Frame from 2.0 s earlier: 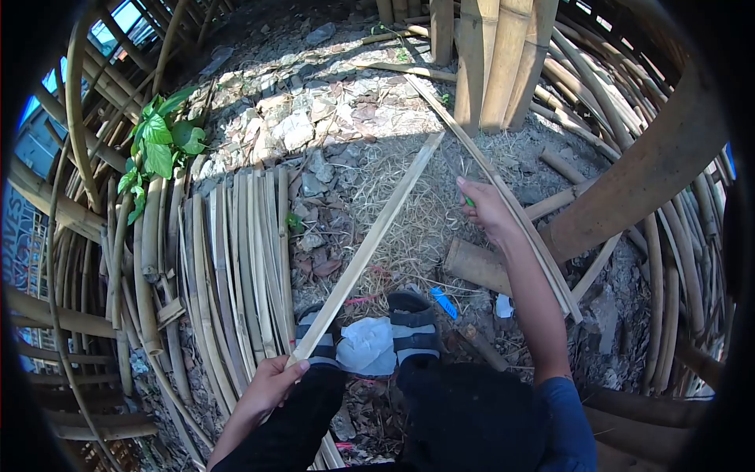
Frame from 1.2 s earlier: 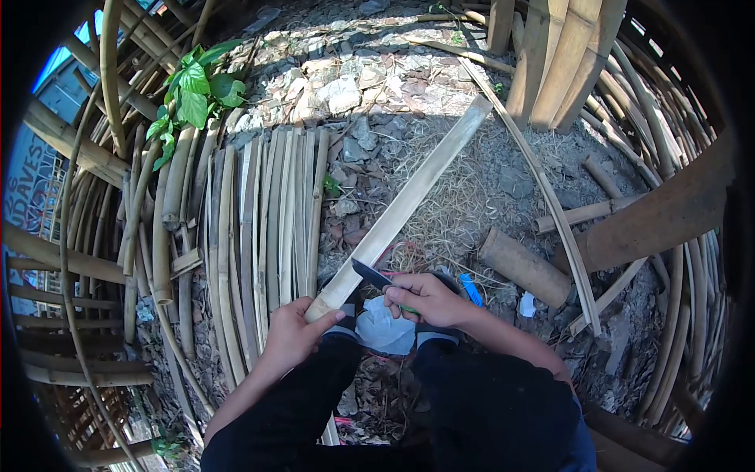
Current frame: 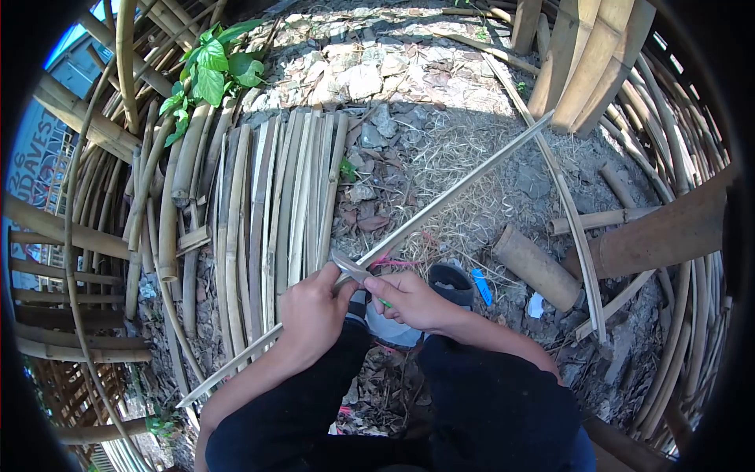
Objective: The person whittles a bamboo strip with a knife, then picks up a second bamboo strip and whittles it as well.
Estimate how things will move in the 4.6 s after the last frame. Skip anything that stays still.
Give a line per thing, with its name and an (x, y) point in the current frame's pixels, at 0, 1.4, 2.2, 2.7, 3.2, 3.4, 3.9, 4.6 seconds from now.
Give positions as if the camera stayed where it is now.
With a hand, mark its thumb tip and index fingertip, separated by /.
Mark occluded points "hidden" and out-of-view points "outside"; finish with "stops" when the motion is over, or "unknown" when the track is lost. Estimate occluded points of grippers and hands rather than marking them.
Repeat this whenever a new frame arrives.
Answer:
long pale bamboo strip: (375, 254) (370, 253) (336, 242) (359, 244) (359, 254) (349, 250) (369, 251) (373, 255)
green-handled knife: (363, 278) (368, 264) (471, 220) (365, 270) (390, 256) (481, 193) (408, 233) (406, 242)
left hand: (355, 283)/(335, 286) (344, 279)/(339, 277) (317, 278)/(314, 275) (337, 278)/(335, 268) (341, 279)/(337, 274) (327, 282)/(322, 282) (343, 287)/(331, 293) (346, 291)/(332, 301)
right hand: (369, 279)/(369, 306) (369, 267)/(379, 298) (471, 222)/(463, 250) (367, 272)/(377, 301) (395, 259)/(404, 288) (476, 195)/(471, 225) (408, 243)/(417, 271) (409, 247)/(415, 275)

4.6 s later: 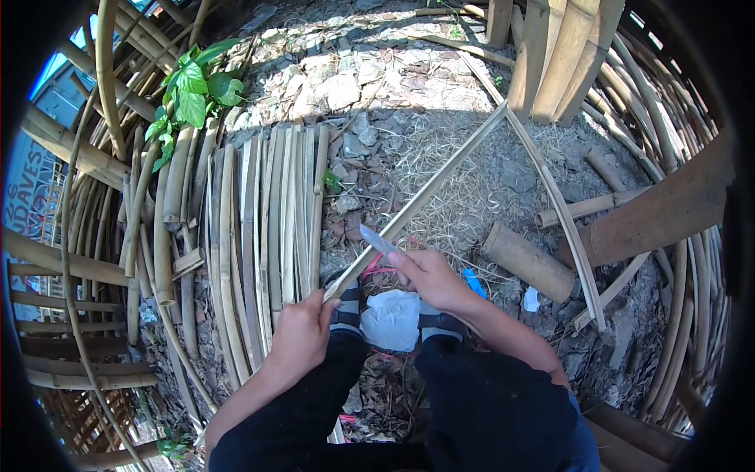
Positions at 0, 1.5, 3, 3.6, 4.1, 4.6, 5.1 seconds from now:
long pale bamboo strip: (357, 267) (341, 269) (364, 272) (350, 287) (356, 287) (337, 250) (341, 249)
green-handled knife: (389, 250) (432, 217) (379, 270) (415, 230) (464, 194) (521, 176) (407, 242)
left hand: (334, 304)/(320, 314) (320, 304)/(311, 308) (338, 305)/(316, 323) (336, 309)/(312, 327) (335, 313)/(309, 331) (303, 311)/(290, 333) (309, 307)/(306, 330)
right hand: (392, 255)/(402, 283) (428, 222)/(431, 253) (381, 277)/(389, 293) (418, 234)/(424, 261) (466, 197)/(472, 220) (519, 163)/(522, 188) (408, 249)/(425, 257)

